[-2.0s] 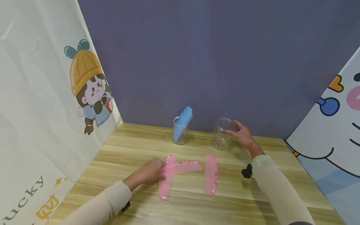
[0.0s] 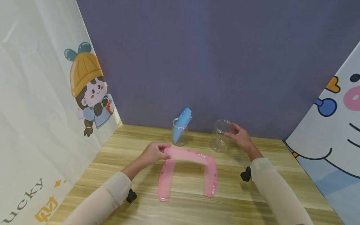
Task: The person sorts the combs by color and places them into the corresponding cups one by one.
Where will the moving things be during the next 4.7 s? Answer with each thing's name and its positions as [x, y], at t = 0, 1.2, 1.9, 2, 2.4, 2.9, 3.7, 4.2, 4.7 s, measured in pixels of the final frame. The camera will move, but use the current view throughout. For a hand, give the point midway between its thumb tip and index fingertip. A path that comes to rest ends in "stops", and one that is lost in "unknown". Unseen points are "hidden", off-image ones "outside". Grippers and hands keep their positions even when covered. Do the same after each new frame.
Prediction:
pink comb: [187, 155] [204, 123] [208, 122] [209, 122] [220, 134] stops
left hand: [172, 153] [190, 122] [197, 117] [200, 116] [203, 115] [198, 124] [179, 144] [173, 156] [171, 162]

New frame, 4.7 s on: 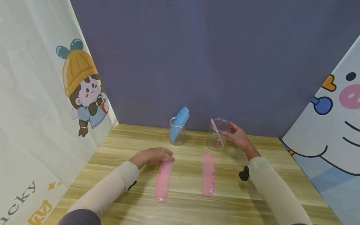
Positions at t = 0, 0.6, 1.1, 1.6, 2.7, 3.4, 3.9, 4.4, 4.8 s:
pink comb: [164, 179] [168, 180] [172, 180] [173, 179] [177, 169] [179, 161] [183, 150] [188, 135] [194, 128]
left hand: [169, 162] [167, 165] [167, 165] [166, 166] [164, 159] [167, 155] [168, 145] [173, 133] [180, 126]

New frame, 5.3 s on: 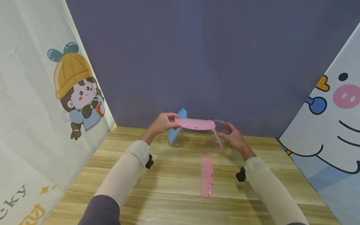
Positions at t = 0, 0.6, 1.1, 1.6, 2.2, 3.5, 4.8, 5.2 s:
pink comb: [195, 124] [201, 125] [211, 144] stops
pink comb: [207, 176] [207, 176] [207, 176] [207, 176] [207, 176] [198, 189] [200, 186] [198, 184]
left hand: [183, 123] [191, 117] [196, 119] [196, 139] [200, 162] [199, 171] [194, 168] [190, 167]

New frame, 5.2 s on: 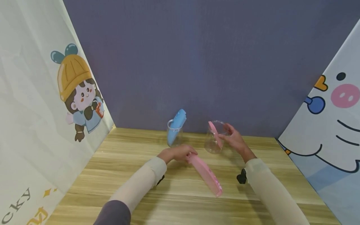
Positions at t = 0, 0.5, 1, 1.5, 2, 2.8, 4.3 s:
pink comb: [206, 174] [203, 173] [199, 166] [197, 151] [200, 134] [204, 116] [214, 132]
left hand: [195, 160] [192, 160] [188, 154] [186, 142] [185, 127] [191, 111] [189, 108]

